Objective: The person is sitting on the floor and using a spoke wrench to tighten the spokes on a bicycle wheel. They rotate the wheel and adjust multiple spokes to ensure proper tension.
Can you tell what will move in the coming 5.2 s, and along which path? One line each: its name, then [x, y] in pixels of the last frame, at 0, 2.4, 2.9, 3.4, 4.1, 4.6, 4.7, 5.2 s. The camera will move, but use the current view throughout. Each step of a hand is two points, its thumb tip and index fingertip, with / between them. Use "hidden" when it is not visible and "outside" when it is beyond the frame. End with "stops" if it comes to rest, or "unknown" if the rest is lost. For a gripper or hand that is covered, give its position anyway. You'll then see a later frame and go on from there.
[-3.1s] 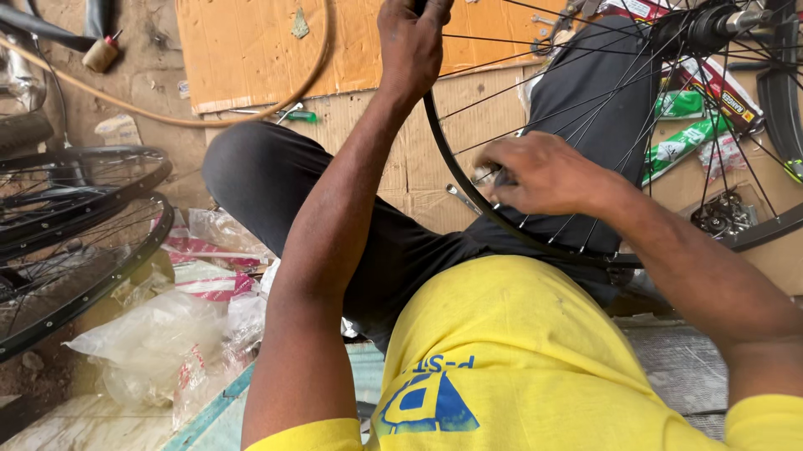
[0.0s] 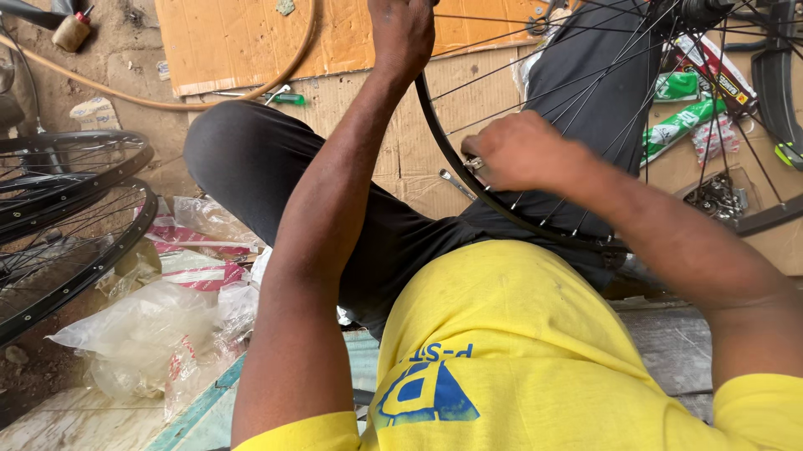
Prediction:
black spoked bicycle wheel: [680, 15] hidden [695, 1] [696, 1] [692, 1] [687, 1] [684, 5] [673, 8]
round metal spoke wrench: [474, 163] [481, 150] [481, 150] [484, 152] [484, 156] [477, 157] [475, 158] [488, 142]
right hand: [486, 166]/[473, 146] [482, 167]/[477, 154] [498, 168]/[487, 141] [493, 164]/[491, 160] [499, 141]/[487, 131] [485, 158]/[479, 130] [492, 148]/[481, 134] [496, 130]/[485, 130]

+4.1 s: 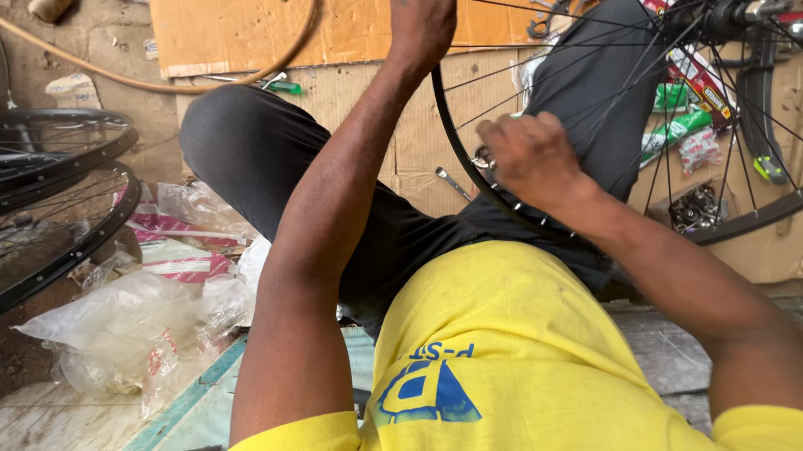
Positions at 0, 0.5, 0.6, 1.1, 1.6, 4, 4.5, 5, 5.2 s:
black spoked bicycle wheel: [689, 18] [689, 18] [684, 22] [674, 24] [686, 23] [690, 25] [693, 34] [682, 28] [679, 27]
round metal spoke wrench: [484, 159] [479, 160] [476, 161] [489, 146] [471, 152] [481, 159] [509, 134] [492, 148] [488, 146]
right hand: [500, 146]/[489, 135] [486, 162]/[482, 134] [493, 152]/[483, 137] [498, 134]/[487, 134] [486, 150]/[479, 134] [497, 149]/[487, 136] [509, 160]/[519, 148] [489, 161]/[504, 143] [486, 157]/[503, 139]

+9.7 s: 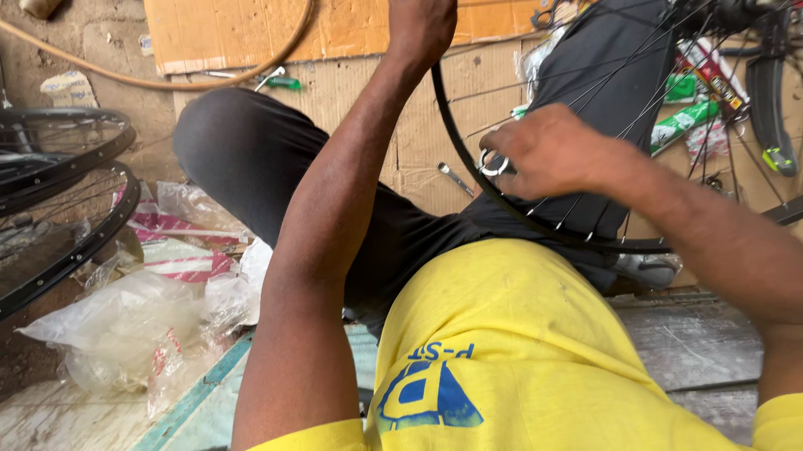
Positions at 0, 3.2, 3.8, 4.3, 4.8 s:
black spoked bicycle wheel: [703, 15] hidden [694, 9] stops
round metal spoke wrench: [493, 162] [497, 134] [489, 161] [495, 112] [482, 133]
right hand: [503, 169]/[497, 147] [498, 159]/[511, 139] [487, 159]/[504, 151] [488, 137]/[500, 121] [477, 134]/[472, 123]

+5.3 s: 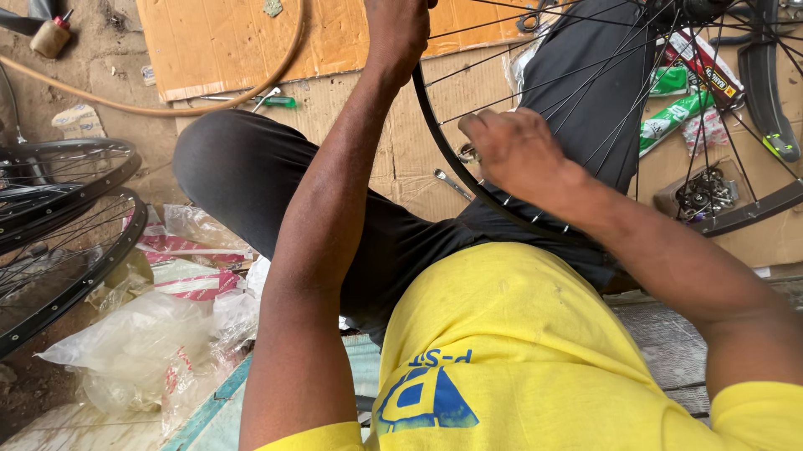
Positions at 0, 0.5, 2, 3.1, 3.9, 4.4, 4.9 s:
left hand: outside/[424, 14] outside/[419, 22] [426, 8]/[432, 14] outside/[420, 21] outside/[423, 20] outside/[431, 22] outside/[429, 3]
right hand: [494, 139]/[474, 129] [488, 152]/[487, 147] [488, 172]/[490, 157] [488, 164]/[485, 163] [484, 148]/[493, 159] [491, 143]/[483, 136] [500, 151]/[495, 140]

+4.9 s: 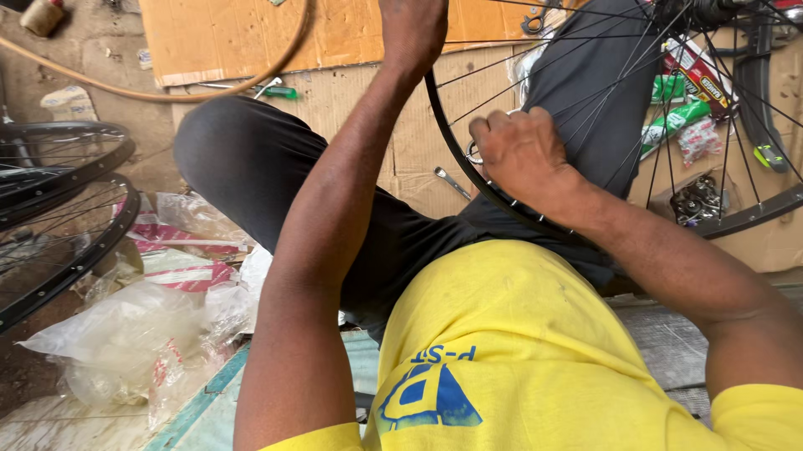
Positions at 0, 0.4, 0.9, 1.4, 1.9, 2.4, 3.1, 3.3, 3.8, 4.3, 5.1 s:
round metal spoke wrench: [476, 153] [477, 157] [490, 164] [483, 163] [485, 158] [482, 155] [479, 159] [487, 163] [479, 161] [489, 140] [490, 156]
left hand: outside outside/[432, 13] [426, 6]/[432, 16] outside outside/[440, 8] outside/[435, 11] outside/[437, 6] outside/[439, 3] outside/[434, 0] outside/[437, 14] outside/[441, 4]
right hand: [502, 151]/[498, 140] [502, 168]/[502, 146] [481, 181]/[474, 160] [505, 151]/[491, 139] [498, 166]/[481, 137] [504, 172]/[494, 163] [497, 145]/[488, 135] [487, 175]/[481, 156] [488, 170]/[470, 143] [506, 136]/[496, 134] [488, 159]/[497, 152]

